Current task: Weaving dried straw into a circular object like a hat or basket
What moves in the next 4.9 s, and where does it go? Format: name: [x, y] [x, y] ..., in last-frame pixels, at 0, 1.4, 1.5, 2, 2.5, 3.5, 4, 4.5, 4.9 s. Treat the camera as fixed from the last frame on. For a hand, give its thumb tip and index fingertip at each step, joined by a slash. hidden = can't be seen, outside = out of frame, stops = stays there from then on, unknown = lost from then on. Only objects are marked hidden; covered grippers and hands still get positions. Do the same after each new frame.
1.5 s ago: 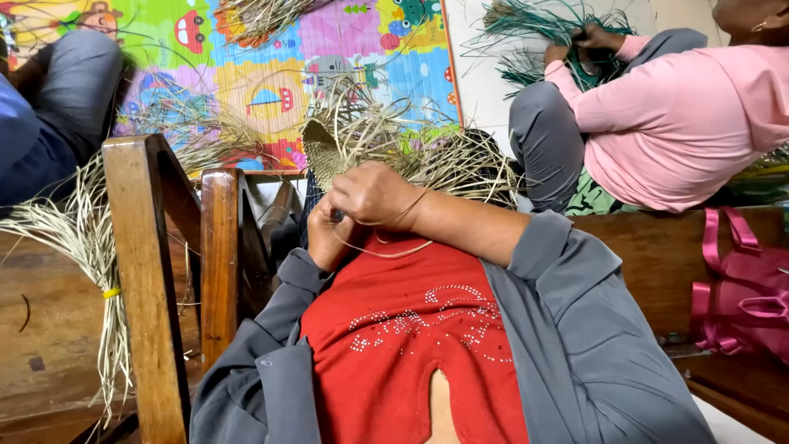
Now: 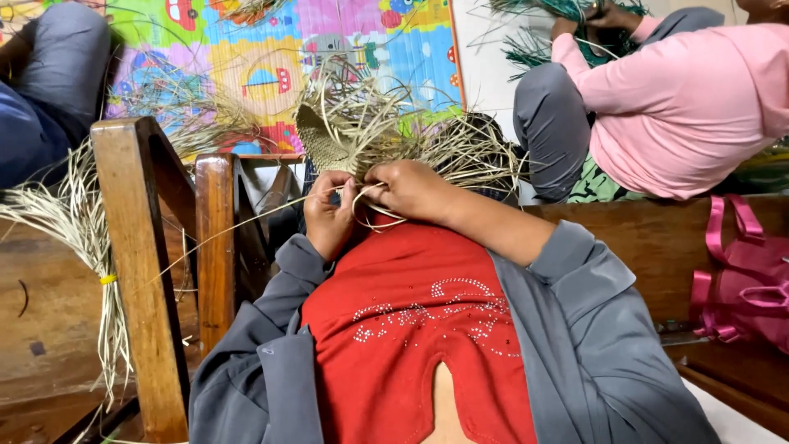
left hand: [352, 178]/[354, 182] [363, 189]/[364, 187] [357, 188]/[364, 188] [352, 185]/[351, 182] [349, 182]/[349, 188] [349, 187]/[348, 189] [362, 191]/[358, 191] [356, 189]/[361, 188] [352, 186]/[355, 189]
right hand: [370, 192]/[371, 184] [355, 192]/[355, 184] [358, 192]/[355, 185] [363, 200]/[365, 198] [364, 193]/[363, 185] [381, 182]/[381, 172] [363, 198]/[350, 181] [368, 203]/[367, 195] [368, 199]/[363, 190]

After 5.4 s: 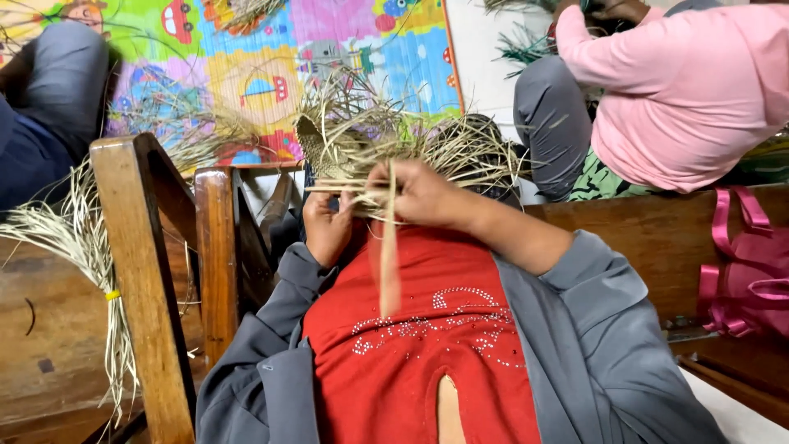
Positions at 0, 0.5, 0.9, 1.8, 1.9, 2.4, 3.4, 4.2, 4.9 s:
left hand: [349, 188]/[348, 192] [351, 190]/[351, 187] [355, 192]/[355, 188] [337, 177]/[343, 184] [338, 178]/[338, 178] [344, 183]/[346, 183] [331, 180]/[330, 179] [334, 177]/[333, 173] [331, 179]/[330, 171]
right hand: [378, 202]/[372, 191] [376, 205]/[372, 197] [356, 203]/[349, 186] [365, 195]/[350, 181] [375, 190]/[359, 181] [362, 195]/[359, 185] [348, 186]/[352, 181] [345, 183]/[352, 165] [349, 194]/[350, 183]

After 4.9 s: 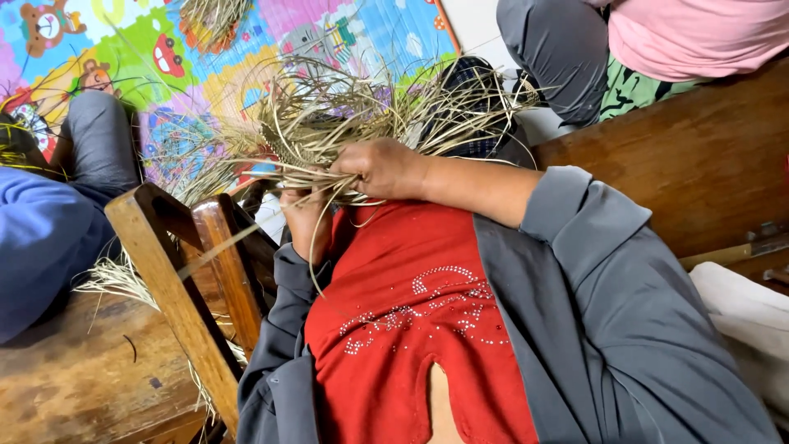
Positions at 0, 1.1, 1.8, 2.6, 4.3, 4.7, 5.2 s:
left hand: [322, 174]/[319, 167] [334, 176]/[327, 171] [319, 167]/[317, 167] [327, 174]/[320, 164] [334, 160]/[324, 161] [326, 170]/[328, 166] [325, 158]/[331, 159]
right hand: [341, 185]/[339, 174] [332, 186]/[328, 171] [354, 194]/[339, 180] [353, 173]/[349, 160] [503, 25]/[504, 9] [360, 172]/[360, 156] [344, 140]/[341, 134]

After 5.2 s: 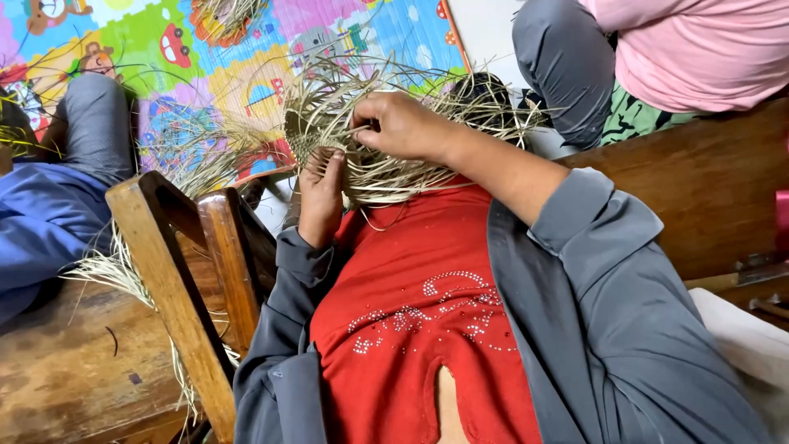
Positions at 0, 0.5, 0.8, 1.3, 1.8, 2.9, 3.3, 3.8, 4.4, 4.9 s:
left hand: [337, 156]/[343, 157] [341, 153]/[345, 159] [345, 156]/[351, 161] [347, 161]/[352, 164] [361, 163]/[361, 169] [328, 175]/[332, 182] [338, 184]/[344, 194] [329, 183]/[338, 183] [324, 191]/[330, 183] [348, 184]/[337, 165]
right hand: [358, 138]/[356, 133] [360, 150]/[359, 161] [357, 150]/[370, 144] [364, 156]/[376, 147] [367, 232]/[367, 227] [374, 180]/[366, 185] [340, 191]/[337, 191] [338, 189]/[344, 183] [345, 194]/[362, 192] [350, 184]/[364, 182]

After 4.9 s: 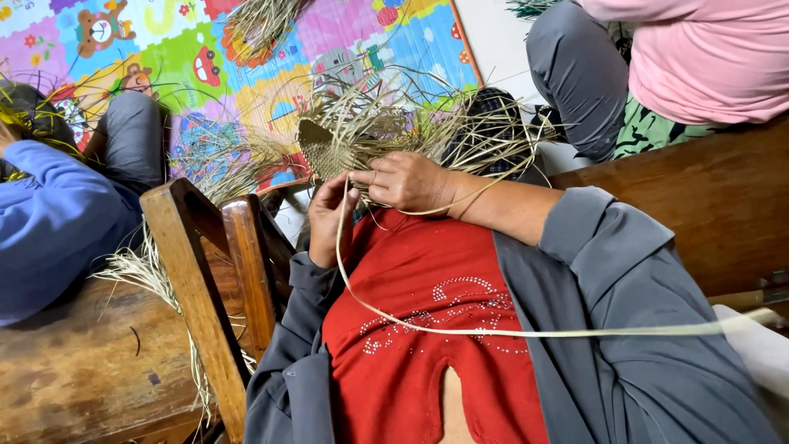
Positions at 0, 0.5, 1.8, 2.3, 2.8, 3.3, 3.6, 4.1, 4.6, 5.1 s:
left hand: [360, 192]/[350, 174] [344, 179]/[350, 177] [352, 181]/[356, 181] [356, 185]/[359, 185] [359, 188]/[363, 191] [365, 190]/[367, 196] [363, 188]/[364, 193] [361, 189]/[361, 194] [367, 190]/[366, 198] [357, 183]/[358, 187]
right hand: [362, 190]/[376, 189] [363, 192]/[377, 190] [369, 192]/[372, 191] [370, 181]/[375, 181] [377, 191]/[374, 183] [377, 196]/[381, 186] [383, 196]/[385, 193] [374, 193]/[369, 188] stops

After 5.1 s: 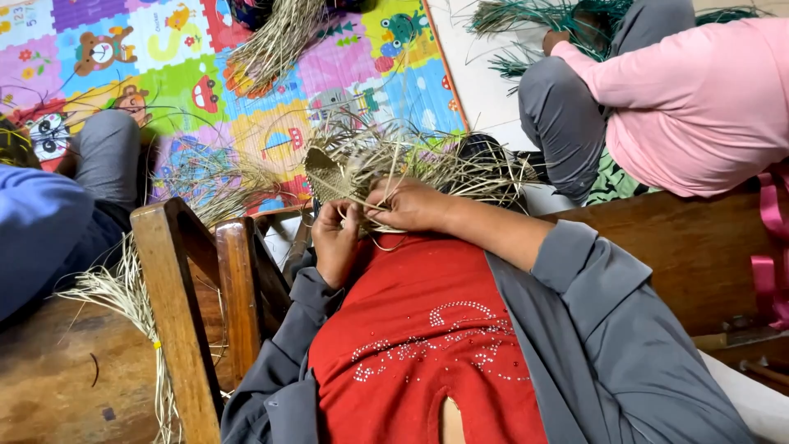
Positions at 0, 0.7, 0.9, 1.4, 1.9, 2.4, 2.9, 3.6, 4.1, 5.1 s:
left hand: [355, 206]/[356, 209] [361, 215]/[363, 218] [363, 214]/[367, 218] [359, 212]/[359, 215] [358, 211]/[357, 216] [372, 217]/[366, 221] [364, 217]/[361, 219] [355, 212]/[357, 213] [359, 215]/[360, 215] [352, 213]/[357, 214]

